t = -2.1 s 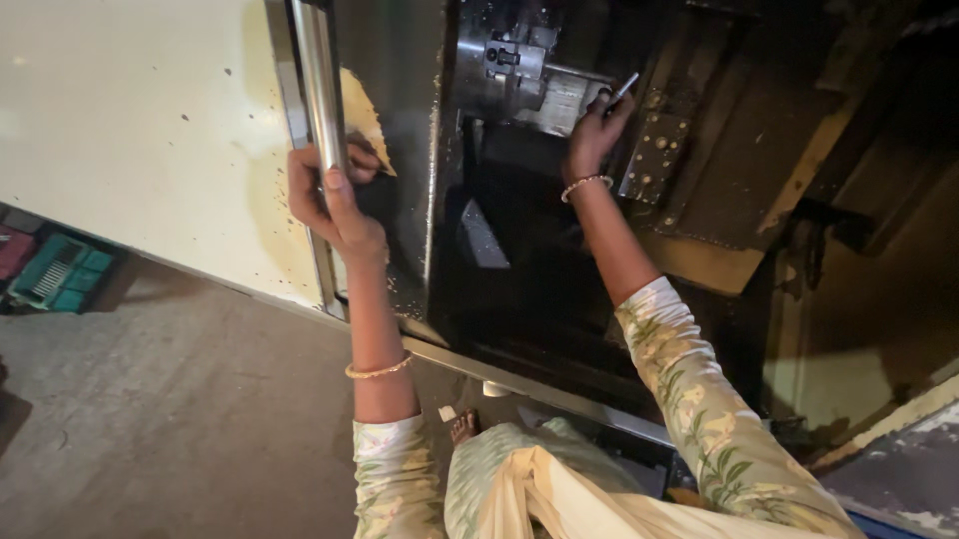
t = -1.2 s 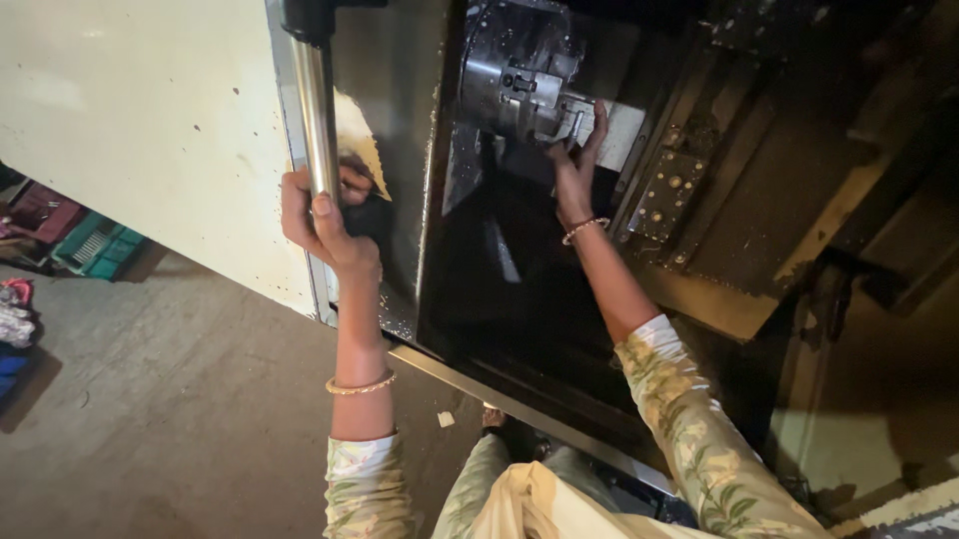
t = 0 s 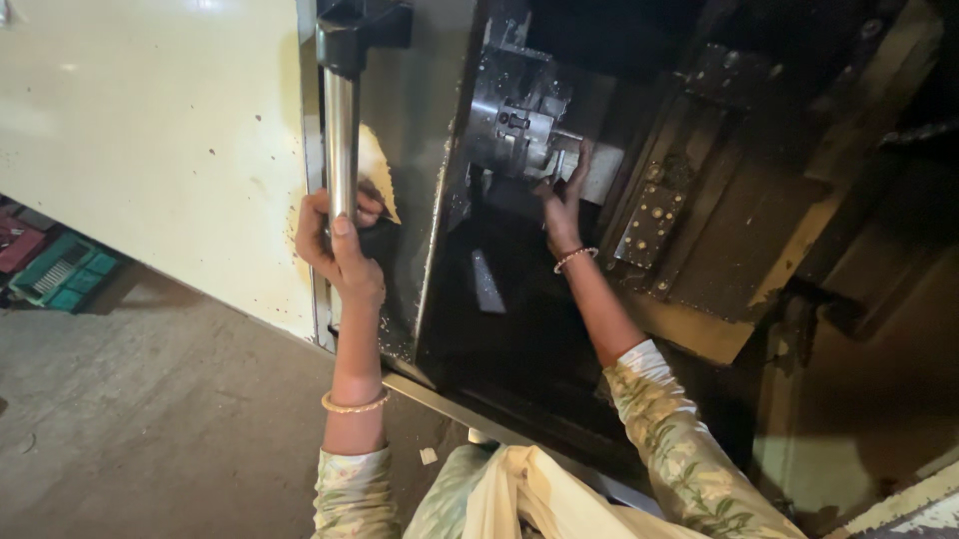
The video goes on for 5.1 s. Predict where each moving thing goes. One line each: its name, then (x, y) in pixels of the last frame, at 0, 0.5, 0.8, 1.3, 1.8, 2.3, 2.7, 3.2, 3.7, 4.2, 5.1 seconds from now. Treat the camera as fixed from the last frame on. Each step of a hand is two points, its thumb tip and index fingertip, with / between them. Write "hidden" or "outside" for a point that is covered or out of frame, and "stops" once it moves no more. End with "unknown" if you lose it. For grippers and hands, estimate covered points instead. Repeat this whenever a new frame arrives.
dark sliding machine door with steel handle: (397, 195) (413, 205) (411, 207) (460, 193) (494, 189) (467, 161) (462, 172) (475, 196) (516, 206) (516, 226) (495, 259)
machined steel rod: (557, 165) (590, 134) (597, 123) (569, 228) (573, 403) (628, 535) outside outside outside outside outside
left hand: (340, 218)/(355, 206) (340, 218)/(356, 213) (344, 224)/(358, 218) (357, 224)/(357, 218) (386, 231)/(388, 227) (378, 195)/(383, 214) (445, 229)/(448, 248) (573, 311)/(560, 290) (694, 359)/(675, 329) (730, 386)/(699, 321) (702, 389)/(681, 329)
right hand: (538, 189)/(586, 137) (565, 142)/(587, 130) (578, 128)/(582, 124) (563, 224)/(578, 210) (576, 417)/(575, 395) outside/(631, 527) outside outside outside outside outside

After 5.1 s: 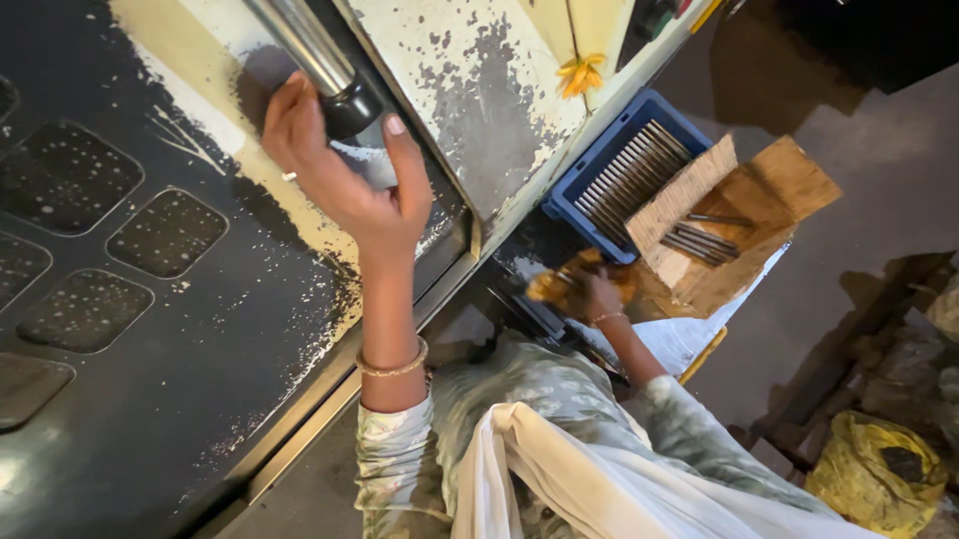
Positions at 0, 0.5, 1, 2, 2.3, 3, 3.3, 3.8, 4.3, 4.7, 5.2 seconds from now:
machined steel rod: (568, 279) (545, 251) (551, 251) (500, 304) (498, 310) (495, 305) (510, 296) (666, 118) (676, 116) hidden hidden
orange rag: (577, 284) (613, 289) stops
small dark gauge: hidden hidden hidden (484, 301) (485, 307) (484, 303) (479, 316) (445, 351) (448, 351) (495, 323) (477, 352)
left hand: (386, 116)/(311, 85) (393, 128)/(312, 89) (494, 276)/(494, 267) (463, 279)/(480, 291) (466, 281)/(482, 298) (465, 272)/(480, 291) (457, 276)/(469, 283) (436, 326)/(448, 341) (431, 334)/(449, 345) (482, 310)/(479, 303) (459, 340)/(465, 340)
right hand: (560, 298)/(566, 272) (545, 265)/(549, 239) (548, 266)/(556, 250) (508, 315)/(507, 298) (507, 318)/(503, 304) (506, 306)/(501, 297) (522, 297)/(515, 289) (657, 133)/(656, 130) (667, 128)/(674, 123) (532, 269)/(521, 269) (548, 251)/(550, 248)

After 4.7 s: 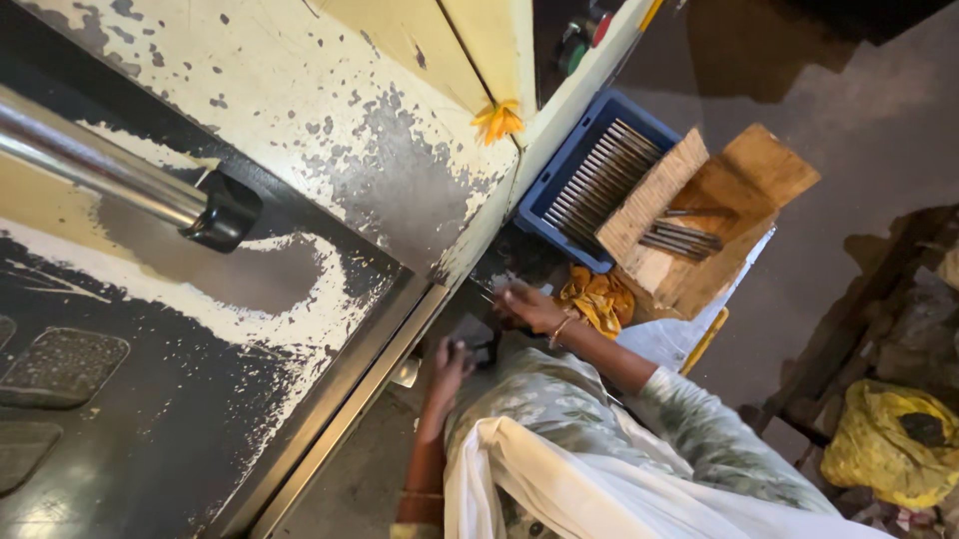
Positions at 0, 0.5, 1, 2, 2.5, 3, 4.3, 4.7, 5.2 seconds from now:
orange rag: (598, 299) (598, 299) (586, 330) (562, 345) (556, 334) (554, 336) (552, 364) stops
small dark gauge: (478, 350) (462, 383) hidden hidden hidden hidden hidden hidden hidden
left hand: (462, 340)/(460, 331) (442, 374)/(449, 372) (393, 452)/(394, 452) (427, 446)/(433, 417) (188, 335)/(44, 310) (258, 229)/(133, 221) (237, 249)/(102, 237) (246, 241)/(120, 223) (261, 244)/(143, 225)
right hand: (504, 294)/(494, 294) (523, 268)/(525, 264) (545, 323)/(555, 295) (537, 308)/(555, 309) (597, 295)/(599, 306) (577, 285)/(591, 293) (654, 271)/(688, 256) (649, 268)/(691, 249) (640, 280)/(682, 268)

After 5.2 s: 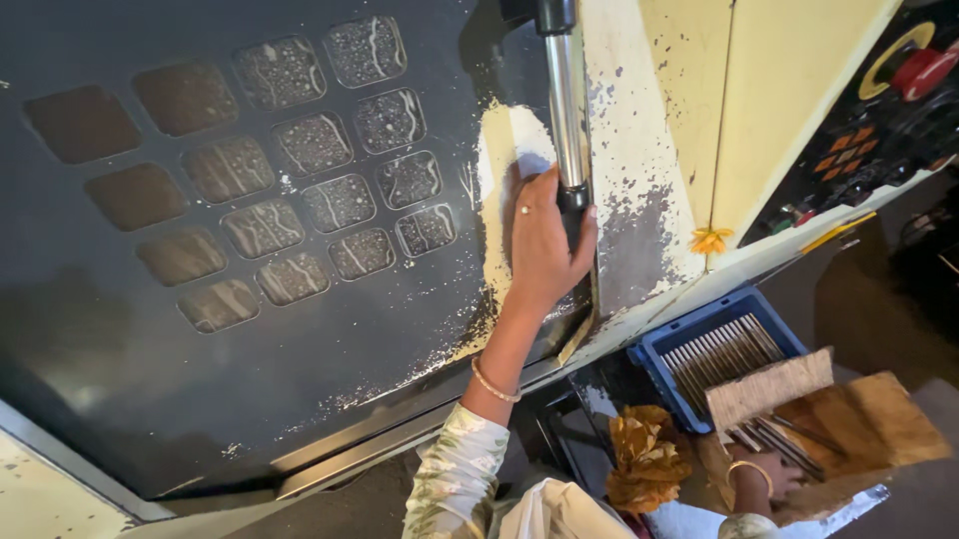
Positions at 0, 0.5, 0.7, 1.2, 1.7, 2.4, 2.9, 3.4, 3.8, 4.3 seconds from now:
steel rod: hidden hidden hidden (797, 439) (796, 413) (711, 363) stops
right hand: (732, 441)/(776, 450) (739, 441)/(782, 442) (742, 441)/(786, 446) (783, 434)/(800, 444) (798, 395)/(803, 397) (707, 358)/(719, 362) stops

